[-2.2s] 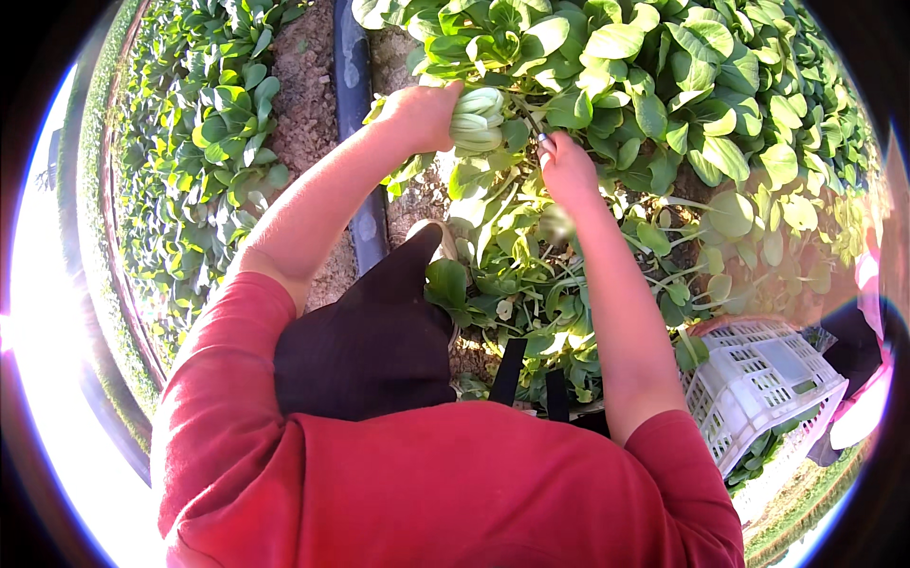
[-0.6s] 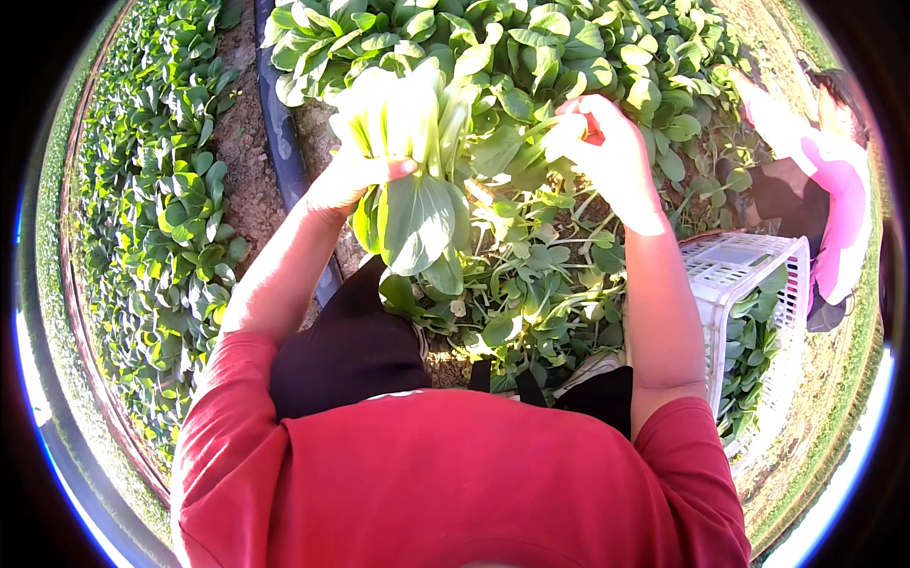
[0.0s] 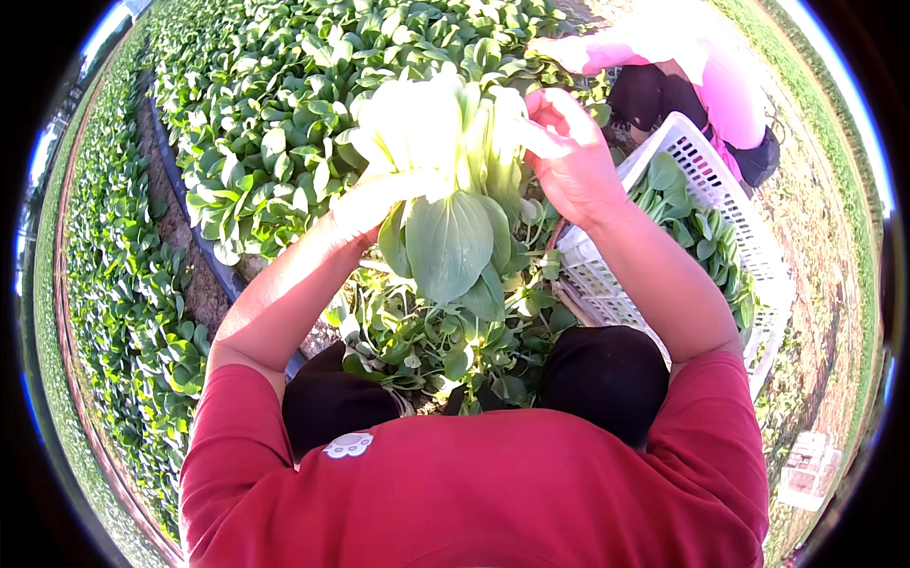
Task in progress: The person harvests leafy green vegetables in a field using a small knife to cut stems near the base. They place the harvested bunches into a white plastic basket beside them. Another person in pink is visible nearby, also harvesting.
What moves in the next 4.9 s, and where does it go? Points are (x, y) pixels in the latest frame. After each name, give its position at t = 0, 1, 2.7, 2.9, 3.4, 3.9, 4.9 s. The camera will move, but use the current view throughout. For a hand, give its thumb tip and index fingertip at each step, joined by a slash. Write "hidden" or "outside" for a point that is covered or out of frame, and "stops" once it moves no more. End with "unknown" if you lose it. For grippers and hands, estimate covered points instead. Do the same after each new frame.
large bunch of bok choy: (438, 177) (695, 219) hidden hidden hidden hidden hidden
left hand: (430, 183)/(446, 156) (715, 223)/(702, 211) (347, 299)/(351, 291) (385, 241)/(391, 235) (370, 190)/(377, 182) (364, 204)/(366, 201) (371, 200)/(373, 199)
right hand: (512, 126)/(514, 109) (691, 226)/(732, 211) (382, 268)/(384, 259) (393, 275)/(391, 265) (445, 227)/(445, 230) (428, 200)/(435, 203) (439, 212)/(440, 216)

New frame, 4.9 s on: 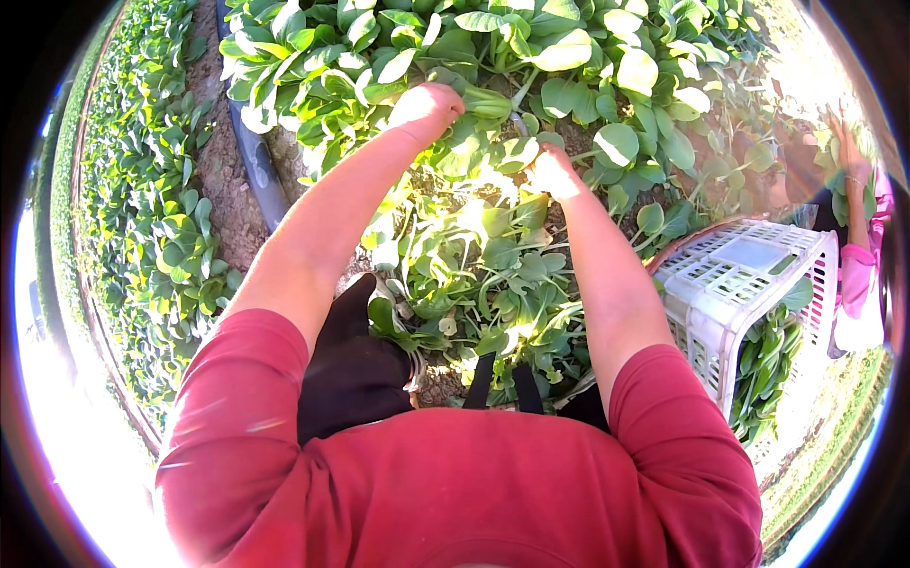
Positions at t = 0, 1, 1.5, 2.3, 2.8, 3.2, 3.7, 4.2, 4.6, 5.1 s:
small curved knife with wooden handle: (520, 128) (463, 181) (567, 131) (494, 95) (494, 85) (489, 87) (496, 102) (621, 4) outside outside
large bunch of bok choy: (469, 99) (412, 248) (446, 82) (428, 84) (426, 88) (434, 89) (425, 75) (416, 90) (399, 143) (373, 166)
left hand: (454, 113)/(457, 112) (444, 266)/(438, 226) (469, 137)/(489, 120) (419, 96)/(432, 69) (420, 103)/(429, 81) (426, 97)/(437, 82) (429, 101)/(432, 69) (426, 88)/(448, 66) (380, 117)/(418, 48) (375, 124)/(435, 65)
right hand: (525, 151)/(523, 156) (448, 238)/(458, 214) (561, 155)/(554, 156) (495, 105)/(500, 109) (498, 100)/(494, 111) (487, 96)/(489, 104) (494, 106)/(496, 110) (548, 46)/(568, 10) (494, 92)/(522, 20) (395, 44)/(437, 0)

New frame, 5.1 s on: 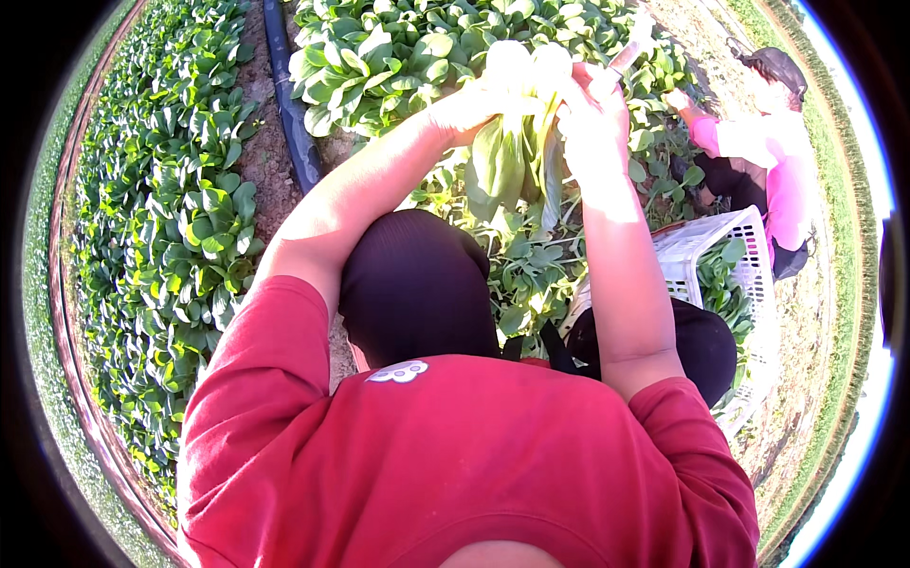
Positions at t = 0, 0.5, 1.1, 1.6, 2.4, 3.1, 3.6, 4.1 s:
small curved knife with wooden handle: (624, 55) (594, 68) (508, 151) (547, 169) (498, 149) (493, 158) (543, 107) (563, 96)
large bunch of bok choy: (515, 128) (505, 136) (459, 185) (515, 143) (442, 136) (436, 140) (461, 143) (471, 149)
left hand: (535, 105)/(551, 92) (526, 113)/(540, 116) (487, 182)/(496, 184) (507, 162)/(522, 144) (442, 150)/(453, 128) (441, 157)/(451, 130) (477, 168)/(485, 129) (478, 175)/(501, 154)
right hand: (558, 78)/(566, 67) (561, 97)/(556, 84) (522, 174)/(524, 165) (541, 180)/(546, 184) (502, 157)/(506, 160) (497, 166)/(501, 171) (516, 122)/(516, 120) (538, 116)/(534, 107)

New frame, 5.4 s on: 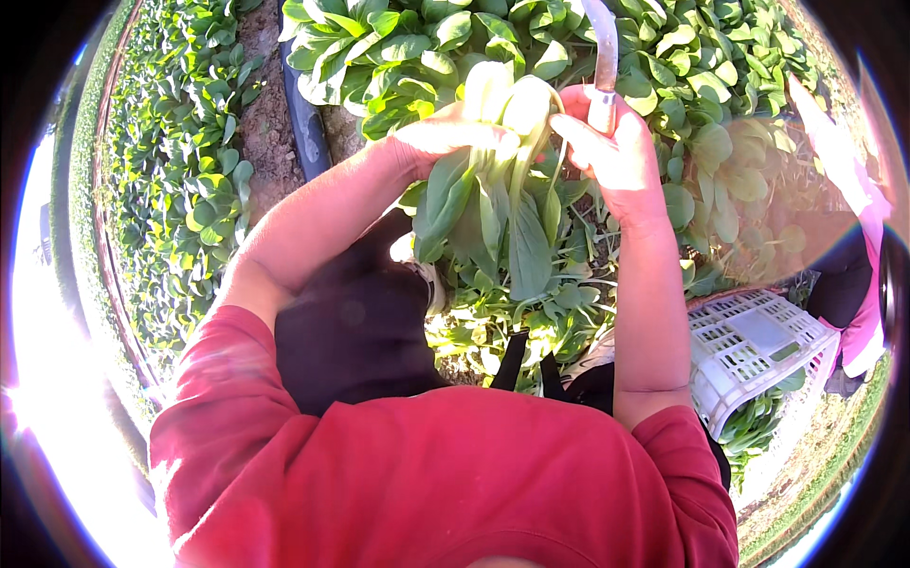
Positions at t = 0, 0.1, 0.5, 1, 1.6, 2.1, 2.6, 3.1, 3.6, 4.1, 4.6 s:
small curved knife with wooden handle: (606, 64) (602, 81) (678, 107) (549, 133) (534, 114) (602, 105) (630, 98) (786, 74) hidden hidden hidden
large bunch of bok choy: (492, 163) (468, 161) (445, 130) (484, 100) (456, 120) (442, 127) (455, 151) (574, 145) (771, 391) (836, 409) (757, 515)
left hand: (508, 144)/(535, 119) (477, 153)/(502, 120) (466, 142)/(492, 110) (464, 118)/(480, 88) (451, 145)/(467, 99) (452, 153)/(464, 97) (446, 188)/(453, 115) (574, 165)/(609, 100) (786, 332)/(809, 272) unknown
right hand: (560, 121)/(564, 105) (575, 123)/(581, 114) (632, 132)/(641, 130) (556, 142)/(563, 141) (535, 131)/(535, 135) (563, 133)/(569, 122) (558, 141)/(572, 100) (673, 124)/(678, 87) unknown

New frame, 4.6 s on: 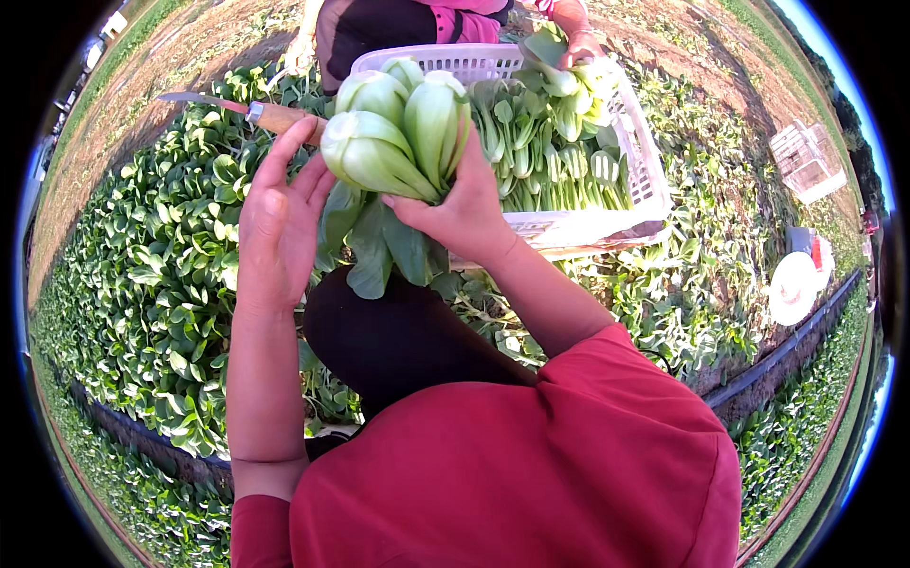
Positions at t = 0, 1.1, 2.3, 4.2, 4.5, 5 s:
small curved knife with wooden handle: (245, 109) (184, 355) (269, 315) (220, 295) (210, 323) (257, 324)
large bunch of bok choy: (394, 156) (570, 133) hidden hidden hidden hidden
small bunch of bok choy: hidden hidden (237, 359) (233, 362) (228, 373) (205, 400)
left hand: (269, 184)/(305, 125) (210, 366)/(205, 356) (260, 350)/(253, 342) (238, 394)/(230, 385) (245, 370)/(219, 357) (206, 386)/(203, 381)
right hand: (387, 204)/(438, 103) (570, 161)/(577, 134) (283, 320)/(292, 319) (239, 329)/(237, 321) (236, 364)/(231, 354) (271, 333)/(274, 326)

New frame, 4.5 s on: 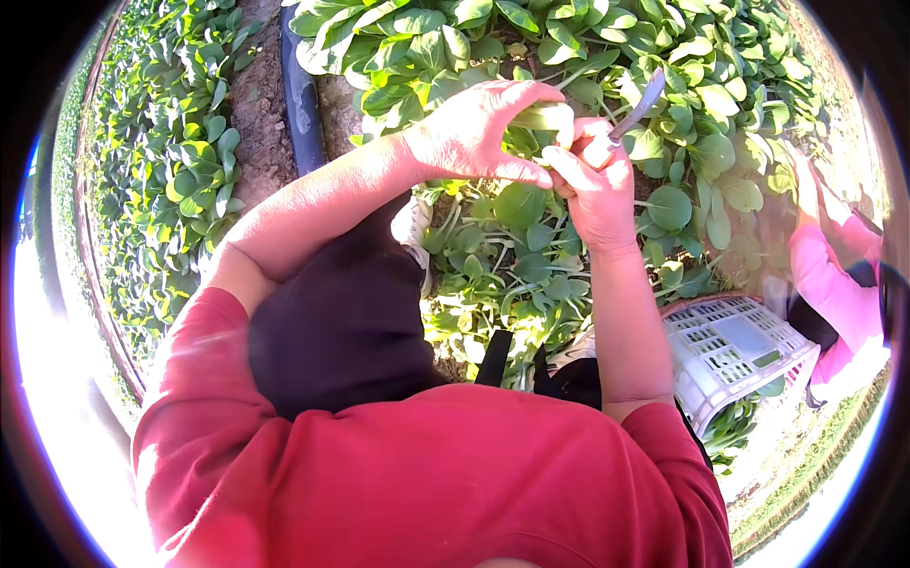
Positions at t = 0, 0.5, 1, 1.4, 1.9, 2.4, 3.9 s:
small curved knife with wooden handle: (637, 111) (576, 133) (551, 156) (523, 150) (510, 153) (600, 123) (513, 112)
small bunch of bok choy: (526, 125) (424, 36) (438, 143) (435, 153) (431, 149) (486, 167) (430, 109)
left hand: (543, 175)/(553, 100) (468, 49)/(467, 31) (439, 157)/(459, 142) (433, 156)/(452, 140) (421, 152)/(451, 139) (463, 174)/(500, 153) (434, 120)/(453, 99)
right hand: (552, 152)/(567, 136) (567, 163)/(573, 161) (558, 182)/(564, 178) (537, 166)/(544, 160) (519, 170)/(526, 168) (565, 151)/(562, 141) (515, 125)/(517, 134)

